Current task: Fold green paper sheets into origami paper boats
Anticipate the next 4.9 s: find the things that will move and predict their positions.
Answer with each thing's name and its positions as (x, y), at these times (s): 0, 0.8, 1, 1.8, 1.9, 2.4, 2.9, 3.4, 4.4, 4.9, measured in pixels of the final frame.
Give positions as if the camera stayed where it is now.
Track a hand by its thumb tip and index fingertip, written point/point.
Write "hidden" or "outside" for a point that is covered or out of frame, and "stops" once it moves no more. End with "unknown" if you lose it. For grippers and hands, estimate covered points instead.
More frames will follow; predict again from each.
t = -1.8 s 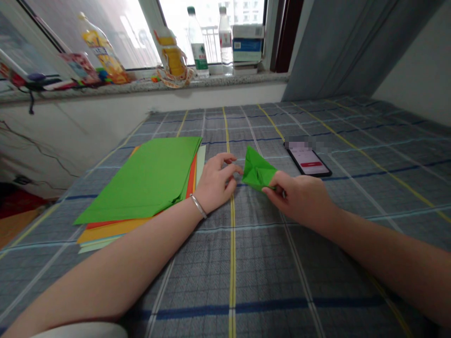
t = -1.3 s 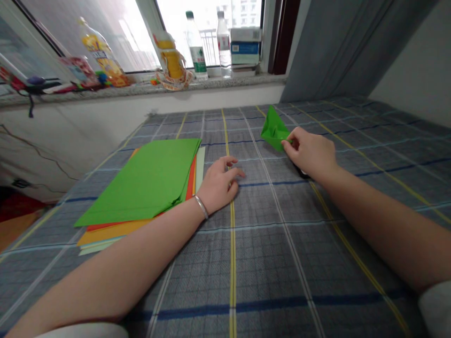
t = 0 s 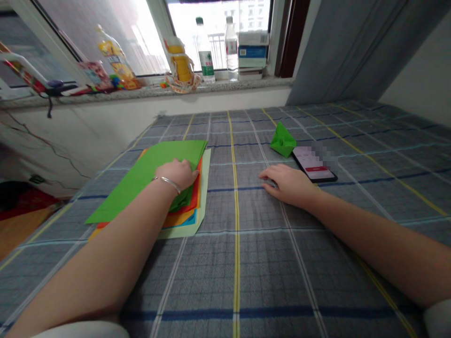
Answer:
green paper sheet: (152, 176) (151, 177) (152, 177) (153, 174) (165, 174) (225, 182) (241, 193) (250, 197) (256, 214) (261, 196)
left hand: (199, 171)/(186, 168) (192, 172)/(188, 177) (192, 173)/(189, 177) (201, 167)/(196, 175) (213, 170)/(208, 178) (258, 198)/(249, 205) (233, 190)/(230, 169) (229, 183)/(225, 166) (230, 184)/(231, 171) (233, 181)/(236, 174)
right hand: (264, 184)/(261, 179) (263, 185)/(261, 182) (263, 185)/(261, 182) (264, 184)/(259, 179) (264, 184)/(257, 173) (257, 194)/(252, 192) (273, 191)/(264, 195) (290, 198)/(272, 195) (302, 226)/(288, 227) (283, 193)/(294, 199)

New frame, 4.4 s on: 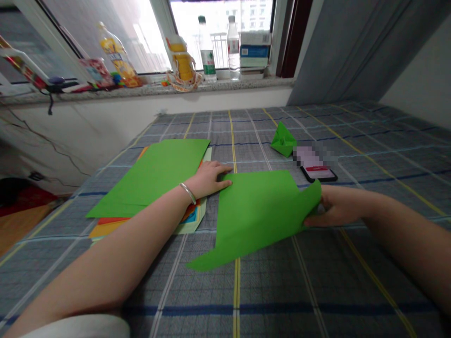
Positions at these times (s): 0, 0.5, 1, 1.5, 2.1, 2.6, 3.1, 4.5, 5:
green paper sheet: (257, 211) (263, 194) (263, 193) (264, 194) (265, 193) (265, 193) (266, 192) (267, 190) (265, 188)
left hand: (231, 183)/(232, 169) (235, 179)/(237, 172) (234, 177)/(233, 170) (234, 178)/(236, 173) (235, 174)/(238, 167) (236, 173)/(238, 167) (237, 171)/(239, 166) (233, 168)/(234, 161) (234, 167)/(234, 165)
right hand: (302, 224)/(288, 225) (284, 192)/(295, 198) (284, 192)/(288, 173) (282, 188)/(281, 166) (289, 174)/(288, 164) (289, 170)/(295, 163) (290, 169)/(295, 163) (295, 164)/(296, 161) (292, 166)/(290, 164)

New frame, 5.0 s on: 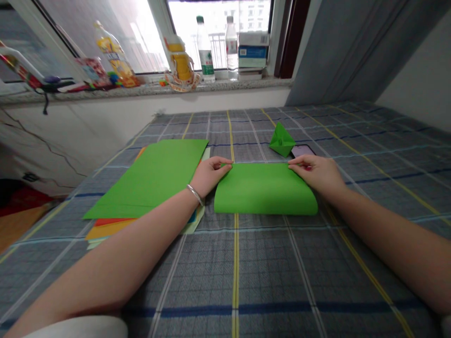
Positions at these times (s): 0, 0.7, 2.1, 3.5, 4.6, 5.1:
left hand: (233, 167)/(233, 165) (229, 171)/(230, 170) (242, 175)/(254, 176) (254, 191)/(257, 173) (262, 216)/(264, 185) (255, 204)/(249, 179)
right hand: (290, 166)/(289, 164) (282, 167)/(280, 167) (271, 173)/(264, 171) (255, 195)/(254, 173) (260, 216)/(256, 176) (263, 197)/(269, 172)

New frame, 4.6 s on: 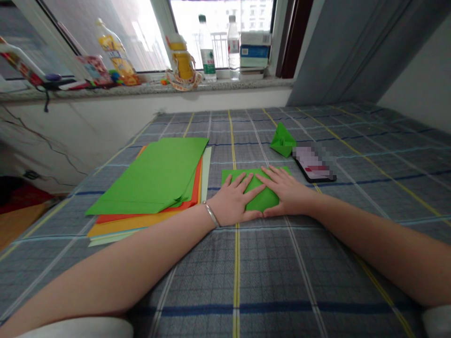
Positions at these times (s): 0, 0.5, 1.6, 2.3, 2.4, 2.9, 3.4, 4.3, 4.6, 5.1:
left hand: (262, 216)/(264, 185) (256, 204)/(250, 179) (242, 196)/(237, 178) (227, 172)/(223, 171) (225, 169)/(223, 171) (230, 167)/(227, 166) (229, 166)/(230, 162) (224, 165)/(226, 161) (226, 166)/(229, 163) (228, 172)/(233, 170)
right hand: (261, 215)/(257, 175) (263, 197)/(270, 172) (286, 186)/(281, 175) (281, 180)/(283, 169) (281, 180)/(283, 170) (283, 171)/(281, 157) (286, 166)/(284, 163) (281, 169)/(280, 165) (283, 166)/(283, 162) (280, 170)/(276, 168)

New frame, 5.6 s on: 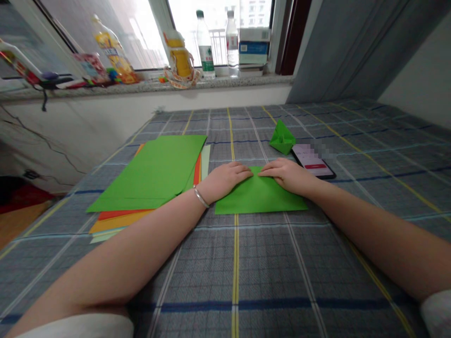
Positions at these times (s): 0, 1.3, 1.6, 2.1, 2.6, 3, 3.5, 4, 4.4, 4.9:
green paper sheet: (259, 191) (256, 191) (256, 191) (256, 191) (256, 190) (257, 190) (259, 190) (261, 186) (263, 179) (262, 176)
left hand: (243, 178)/(253, 174) (247, 217)/(255, 180) (245, 218)/(254, 179) (230, 219)/(245, 181) (214, 219)/(233, 179) (214, 220)/(232, 179) (235, 217)/(232, 178) (251, 210)/(264, 197) (237, 187)/(247, 179) (222, 178)/(228, 164)
right hand: (272, 174)/(258, 177) (256, 210)/(257, 179) (259, 213)/(257, 179) (276, 213)/(263, 177) (292, 213)/(276, 176) (299, 210)/(283, 177) (291, 211)/(280, 185) (290, 212)/(269, 198) (296, 201)/(272, 189) (295, 183)/(287, 182)

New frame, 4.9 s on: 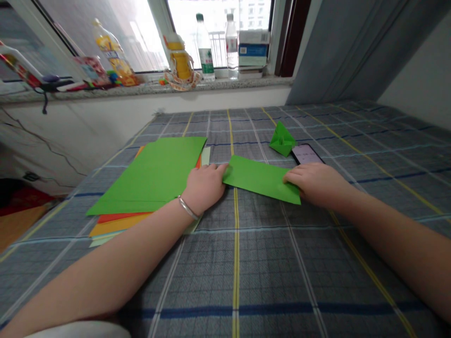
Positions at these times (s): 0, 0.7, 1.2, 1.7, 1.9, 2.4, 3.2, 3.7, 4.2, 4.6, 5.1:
green paper sheet: (262, 178) (260, 178) (257, 180) (266, 188) (267, 187) (271, 180) (267, 187) (266, 191) (263, 182) stops
left hand: (222, 180)/(228, 166) (219, 156)/(220, 152) (245, 191)/(239, 152) (251, 200)/(240, 150) (258, 196)/(231, 147) (256, 195)/(263, 189) (249, 176)/(246, 186) (248, 175)/(241, 191) (237, 164)/(234, 182) (231, 161)/(236, 178) (236, 165)/(243, 162)
right hand: (295, 185)/(287, 185) (292, 184)/(283, 184) (288, 191)/(283, 192) (280, 188)/(282, 188) (276, 185)/(281, 185) (282, 172)/(289, 173) (272, 180)/(280, 179) (270, 182)/(278, 178) (278, 174)/(280, 168) (276, 175)/(279, 175) (277, 173)/(279, 175)

